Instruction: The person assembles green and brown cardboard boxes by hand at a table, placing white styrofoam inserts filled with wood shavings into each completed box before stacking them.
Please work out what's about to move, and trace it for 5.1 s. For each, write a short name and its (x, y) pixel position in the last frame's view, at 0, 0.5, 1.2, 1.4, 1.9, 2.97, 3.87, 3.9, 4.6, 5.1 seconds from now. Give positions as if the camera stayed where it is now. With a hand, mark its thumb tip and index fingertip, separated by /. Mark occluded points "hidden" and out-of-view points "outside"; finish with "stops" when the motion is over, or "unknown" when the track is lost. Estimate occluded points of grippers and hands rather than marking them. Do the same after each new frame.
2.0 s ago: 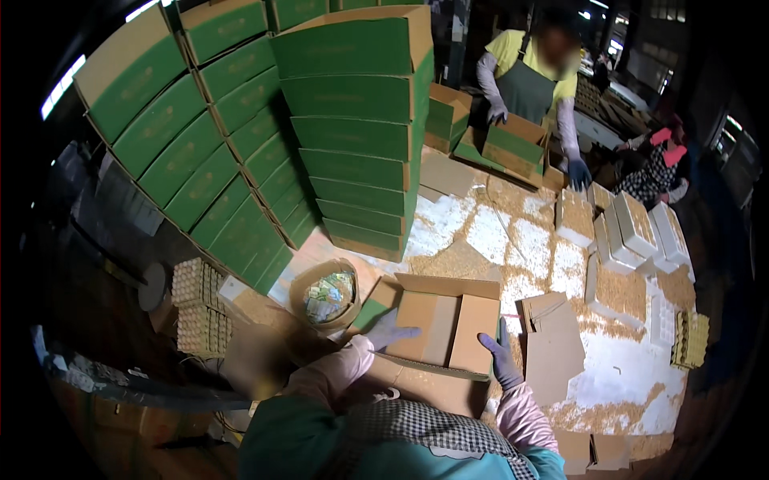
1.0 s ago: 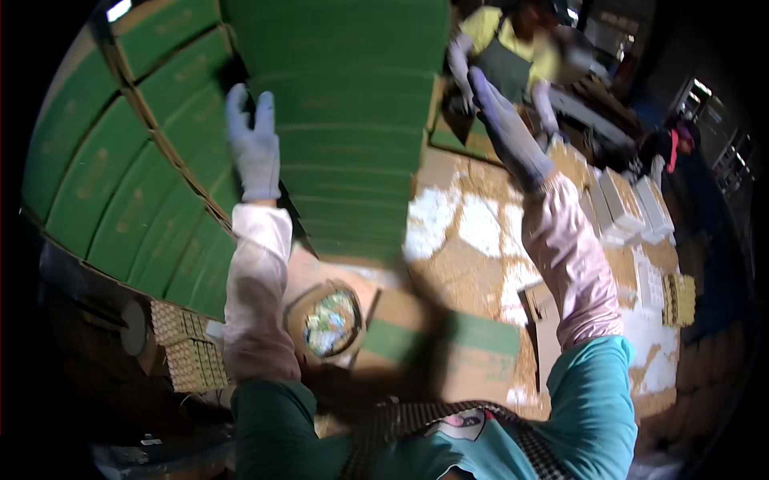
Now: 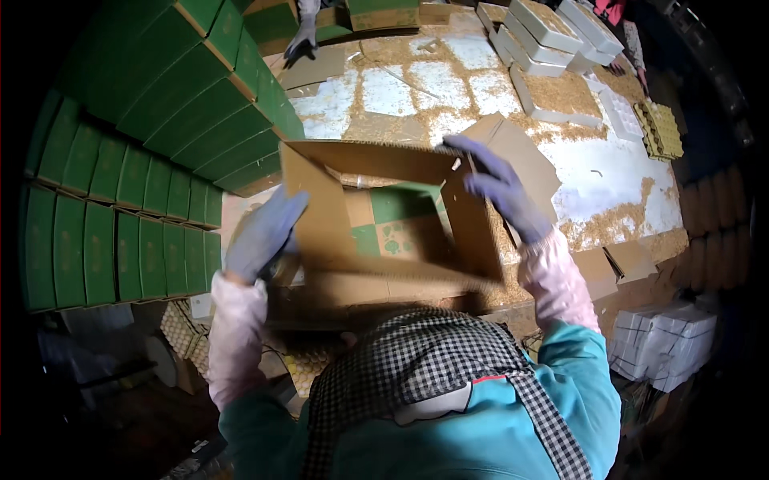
green and brown cardboard box: (387, 216) (413, 217) (361, 206) (422, 193) (381, 233) (394, 221) (395, 222) (400, 219) (404, 226) (404, 226)
white foam tray of shavings: (544, 24) (544, 24) (544, 24) (544, 24) (544, 24) (513, 84) (407, 224) (409, 223) (400, 231) (400, 231)
brown cardboard sheet: (529, 168) (529, 168) (529, 168) (529, 168) (529, 168) (529, 168) (529, 168) (529, 168) (514, 175) (426, 169)
left hand: (298, 202)/(293, 177) (369, 200)/(356, 148) (294, 229)/(290, 207) (315, 233)/(306, 213) (299, 258)/(276, 245) (313, 224)/(296, 211) (308, 216)/(308, 209) (298, 219)/(299, 214) (234, 262)/(227, 261) (366, 216)/(338, 179)
right hand: (460, 185)/(453, 136) (410, 188)/(437, 145) (401, 210)/(392, 183) (344, 249)/(346, 228) (523, 53)/(543, 44) (545, 99)/(536, 96) (455, 233)/(469, 183) (459, 234)/(474, 181) (501, 225)/(512, 196) (474, 206)/(459, 186)

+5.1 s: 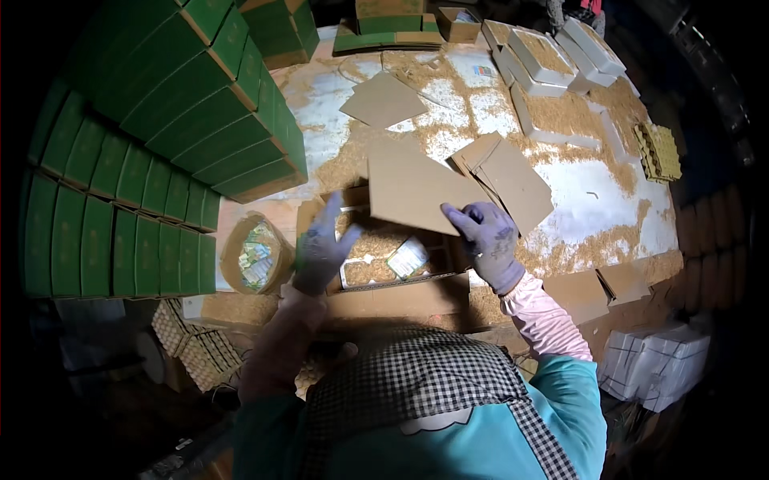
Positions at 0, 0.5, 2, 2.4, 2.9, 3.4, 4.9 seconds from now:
green and brown cardboard box: (390, 300) (390, 300) (390, 300) (390, 300) (390, 300) (390, 300) (475, 226)
tall stack of green boxes: (198, 108) (198, 108) (198, 108) (198, 108) (202, 86) stops
brown cardboard sheet: (418, 188) (408, 168) hidden hidden hidden hidden hidden
brown cardboard sheet: hidden (514, 125) (518, 163) stops
left hand: (358, 231)/(332, 194) (347, 240)/(360, 222) unknown
right hand: (464, 227)/(449, 207) (539, 176)/(538, 149) outside unknown

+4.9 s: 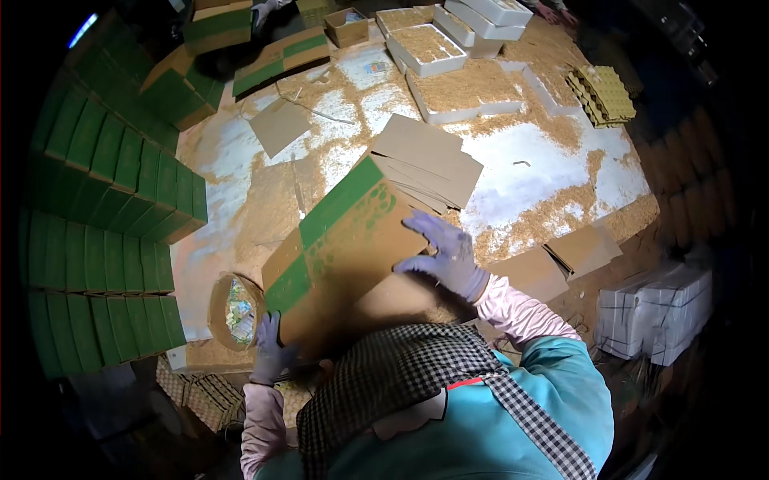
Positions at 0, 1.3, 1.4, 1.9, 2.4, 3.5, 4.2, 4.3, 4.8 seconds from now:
green and brown cardboard box: (342, 252) (344, 268) (352, 267) (342, 241) (335, 286) (345, 245) (347, 261) stops
white foam tray of shavings: (464, 91) (464, 91) (464, 91) (464, 91) (464, 91) (383, 229) (365, 254) (365, 258) (355, 267)
left hand: (295, 334)/(279, 311) (347, 282)/(342, 257) (348, 264)/(342, 238) (287, 285)/(290, 271) (284, 300)/(280, 286) (305, 254)/(312, 233) (260, 290)/(258, 280) (249, 308)/(245, 306) (233, 326)/(232, 324)
right hand: (405, 270)/(415, 223) (437, 255)/(446, 218) (400, 265)/(407, 222) (298, 280)/(306, 256) (457, 109)/(451, 119) (445, 198)/(442, 181) (395, 234)/(396, 207) (402, 231)/(405, 212) (414, 166)/(432, 139)

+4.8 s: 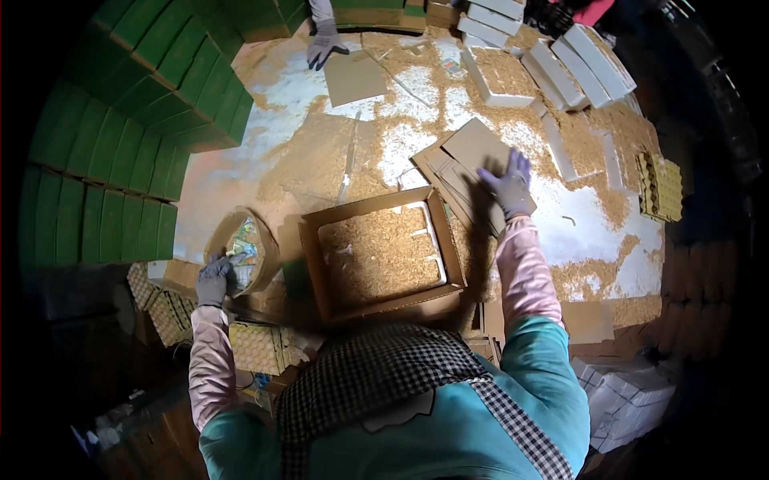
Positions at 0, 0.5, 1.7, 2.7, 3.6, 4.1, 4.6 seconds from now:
green and brown cardboard box: (381, 254) (381, 254) (370, 254) (207, 182) stops
green and brown cardboard box: (294, 264) (294, 264) (294, 264) (294, 264) (365, 266) (345, 280) (398, 264)
brown cardboard sheet: (483, 162) (474, 140) (196, 184) stops
left hand: (228, 265)/(228, 262) (365, 281)/(366, 255) (344, 265)/(329, 240) (321, 300)/(320, 280) (317, 304)/(313, 279) (267, 278)/(263, 250) (369, 246)/(365, 185)
right hand: (474, 177)/(500, 159) (500, 177)/(503, 172) (417, 241)/(422, 217) (316, 181)/(315, 178) (434, 290)/(466, 257) (430, 291)/(457, 243) (416, 230)/(464, 186)

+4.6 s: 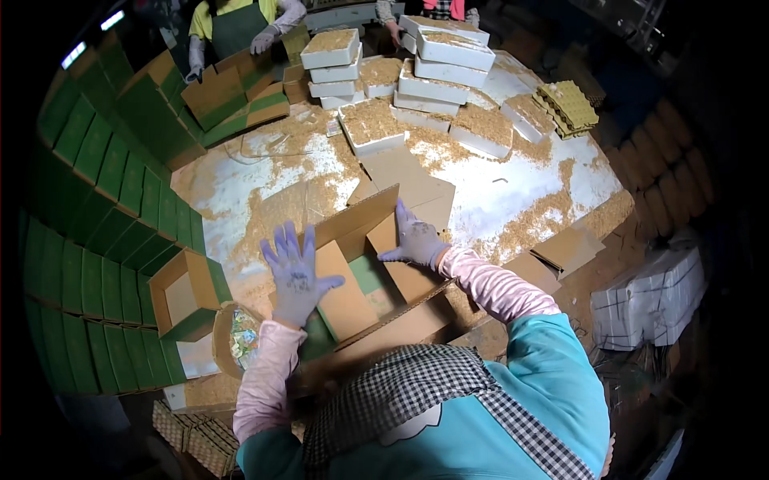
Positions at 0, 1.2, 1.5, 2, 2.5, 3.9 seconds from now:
green and brown cardboard box: (367, 270) (356, 274) (366, 288) (362, 285) (335, 278) (378, 272)
white foam tray of shavings: (454, 48) (454, 48) (454, 48) (459, 63) (405, 233) (378, 278)
left hand: (342, 279)/(315, 230) (299, 316)/(275, 298) (304, 325)/(279, 313) (303, 315)/(277, 305) (314, 251)/(306, 237) (350, 306)/(346, 312)
right hand: (374, 251)/(394, 198) (355, 278)/(340, 271) (494, 53)/(503, 72) (498, 87)/(495, 85) (473, 229)/(465, 197) (513, 280)/(511, 269)

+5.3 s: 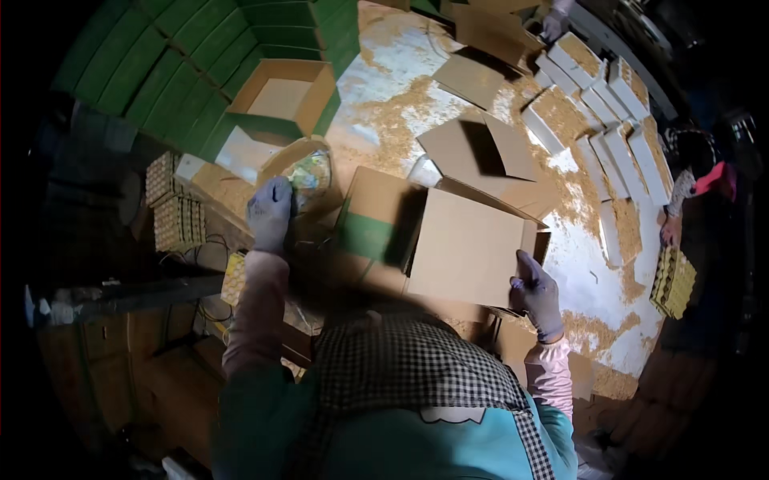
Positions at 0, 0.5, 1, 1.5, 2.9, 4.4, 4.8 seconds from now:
green and brown cardboard box: (481, 246) (481, 246) (481, 246) (450, 238) (309, 89) (318, 86) (318, 86)
green and brown cardboard box: (379, 234) (379, 234) (379, 234) (379, 234) (379, 234) (479, 220) (473, 236)
small colorful card: hidden (294, 194) (460, 225) (447, 222) (447, 222) hidden hidden
left hand: (294, 194)/(292, 192) (283, 189)/(285, 186) (435, 251)/(452, 220) (426, 239)/(421, 208) (231, 138)/(247, 138) (435, 217)/(443, 168) (448, 221)/(470, 183)
right hand: (512, 276)/(522, 245) (474, 269)/(489, 232) (545, 248)/(559, 233) (497, 249)/(509, 232) (351, 83)/(343, 86) (558, 203)/(564, 202) (519, 220)/(548, 208)

